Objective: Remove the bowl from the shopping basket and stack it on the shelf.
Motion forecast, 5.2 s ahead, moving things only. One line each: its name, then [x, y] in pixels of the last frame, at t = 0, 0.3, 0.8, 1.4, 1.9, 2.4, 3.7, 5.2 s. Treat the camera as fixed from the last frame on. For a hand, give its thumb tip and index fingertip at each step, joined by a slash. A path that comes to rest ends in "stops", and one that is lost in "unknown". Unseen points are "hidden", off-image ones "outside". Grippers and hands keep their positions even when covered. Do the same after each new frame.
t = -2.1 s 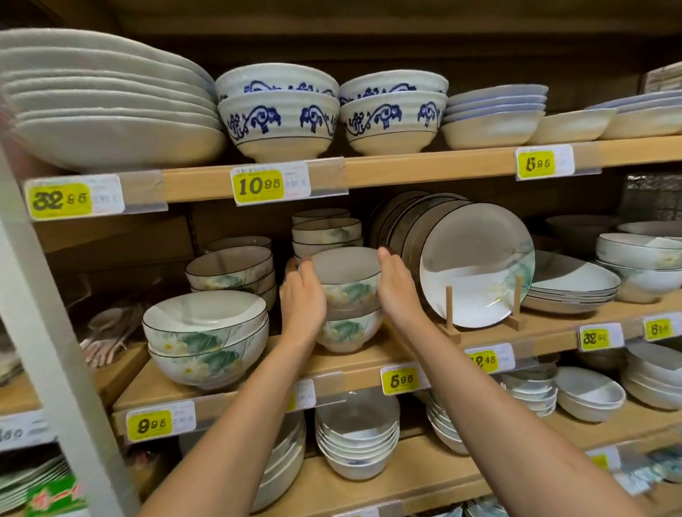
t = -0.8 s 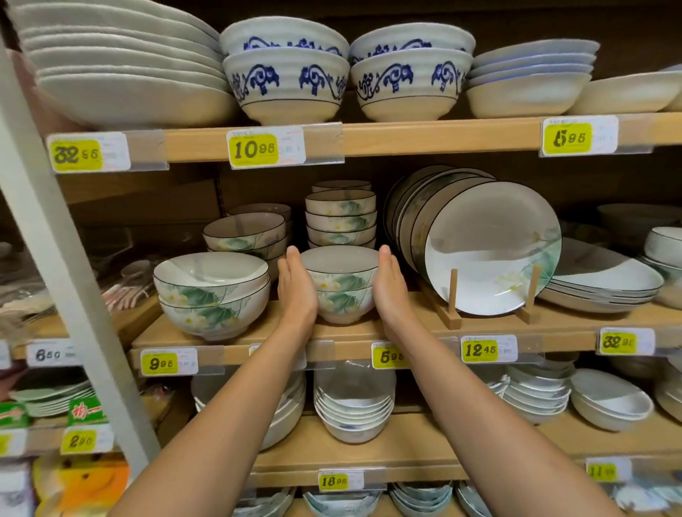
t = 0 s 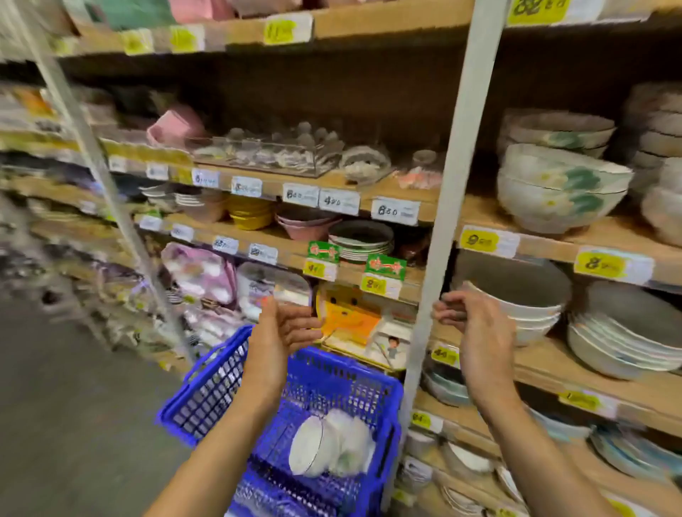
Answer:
white bowl with green floral pattern: [313, 446] [313, 446] [303, 430] [301, 436] [268, 342] [305, 262] outside outside
left hand: [269, 296]/[311, 316] [255, 382]/[275, 393] [291, 433]/[298, 444] [298, 452]/[287, 448] [245, 354]/[249, 341] [260, 239]/[286, 240] outside outside
right hand: [464, 295]/[440, 299] [349, 372]/[339, 383] [311, 406]/[310, 409] [319, 415]/[309, 412] [288, 330]/[279, 323] [345, 247]/[331, 236] outside outside

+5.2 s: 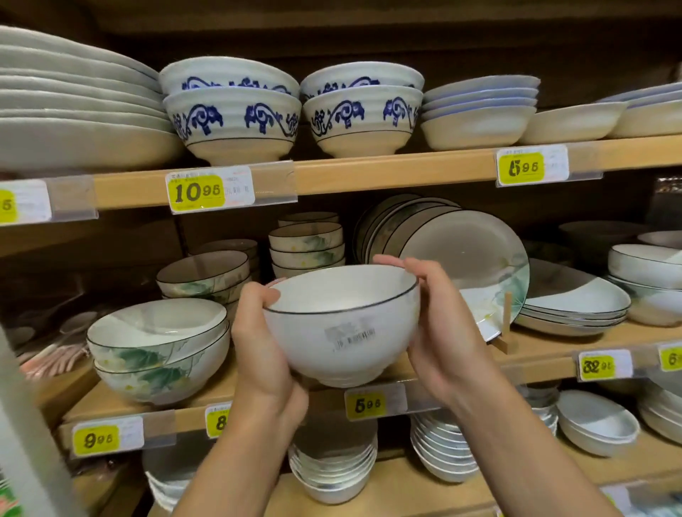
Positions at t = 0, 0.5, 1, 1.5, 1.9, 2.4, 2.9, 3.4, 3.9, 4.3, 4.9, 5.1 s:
white bowl with green floral pattern: [342, 323] [327, 323] [297, 256] [304, 284] [304, 291] [299, 293] stops
left hand: [276, 288]/[306, 278] [303, 293]/[292, 280] [232, 228]/[260, 229] [245, 277]/[268, 289] [253, 276]/[277, 286] [251, 281]/[274, 288] [195, 291]/[226, 284] outside outside outside outside outside
right hand: [407, 262]/[369, 260] [380, 275]/[372, 251] [343, 207]/[320, 234] [340, 252]/[324, 275] [343, 266]/[330, 281] [342, 265]/[332, 289] [334, 279]/[346, 255] outside outside outside outside outside

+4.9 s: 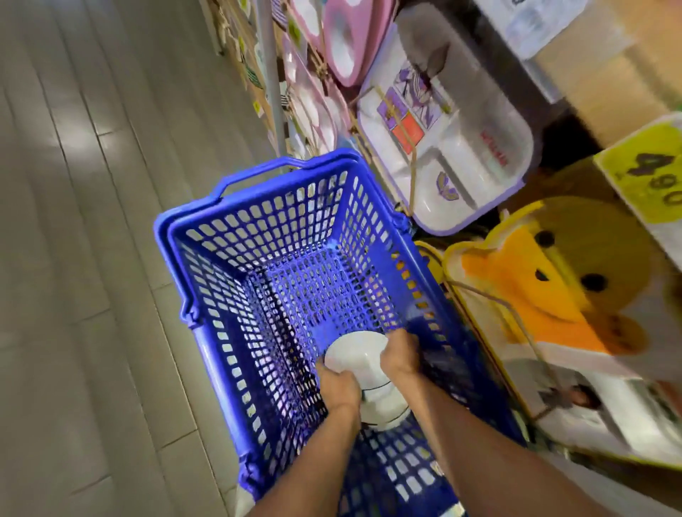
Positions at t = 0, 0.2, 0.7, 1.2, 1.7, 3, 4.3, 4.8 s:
white bowl with green floral pattern: [358, 360] [354, 336] [370, 308] hidden hidden hidden hidden hidden
left hand: [343, 380]/[328, 357] [329, 353]/[320, 324] [274, 267]/[331, 210] unknown
right hand: [395, 347]/[392, 341] [397, 329]/[392, 324] [448, 238]/[413, 207] unknown

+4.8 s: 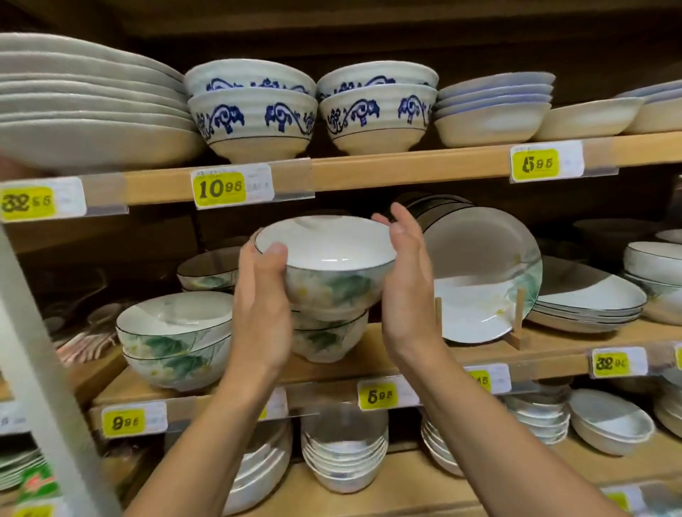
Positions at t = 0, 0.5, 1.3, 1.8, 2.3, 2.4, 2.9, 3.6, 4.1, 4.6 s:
left hand: [273, 243]/[288, 232] [273, 246]/[307, 263] [203, 379]/[231, 354] outside outside outside outside outside outside outside
right hand: [392, 228]/[384, 199] [352, 234]/[344, 250] [353, 330]/[341, 310] outside outside outside outside outside outside outside

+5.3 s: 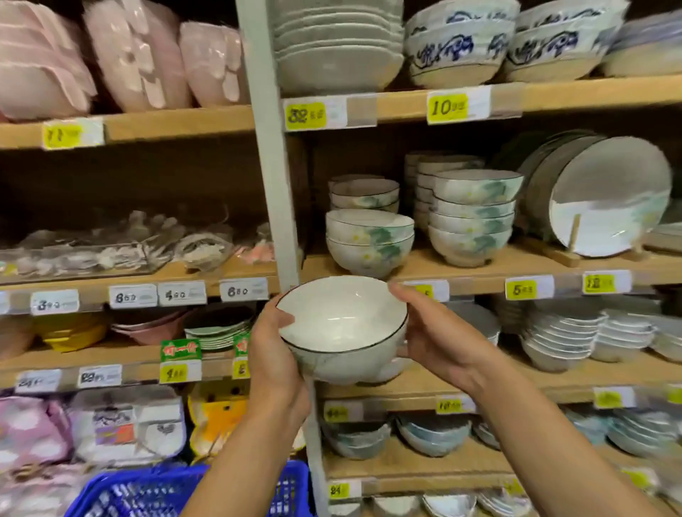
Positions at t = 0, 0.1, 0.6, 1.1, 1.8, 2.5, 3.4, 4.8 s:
white bowl with green floral pattern: [343, 328] [405, 324] [564, 281] [535, 257] [551, 224] [603, 198] [582, 150] [496, 166]
left hand: [289, 319]/[307, 289] [348, 306]/[369, 286] [540, 271]/[510, 261] [496, 245]/[508, 232] [498, 205]/[531, 200] [599, 180]/[519, 174] [513, 127]/[526, 135] [456, 149]/[461, 177]
right hand: [384, 287]/[363, 293] [440, 280]/[418, 285] [583, 254]/[565, 248] [562, 216]/[522, 222] [582, 179]/[540, 186] [650, 172]/[617, 160] [597, 172]/[553, 124] [520, 146]/[480, 165]

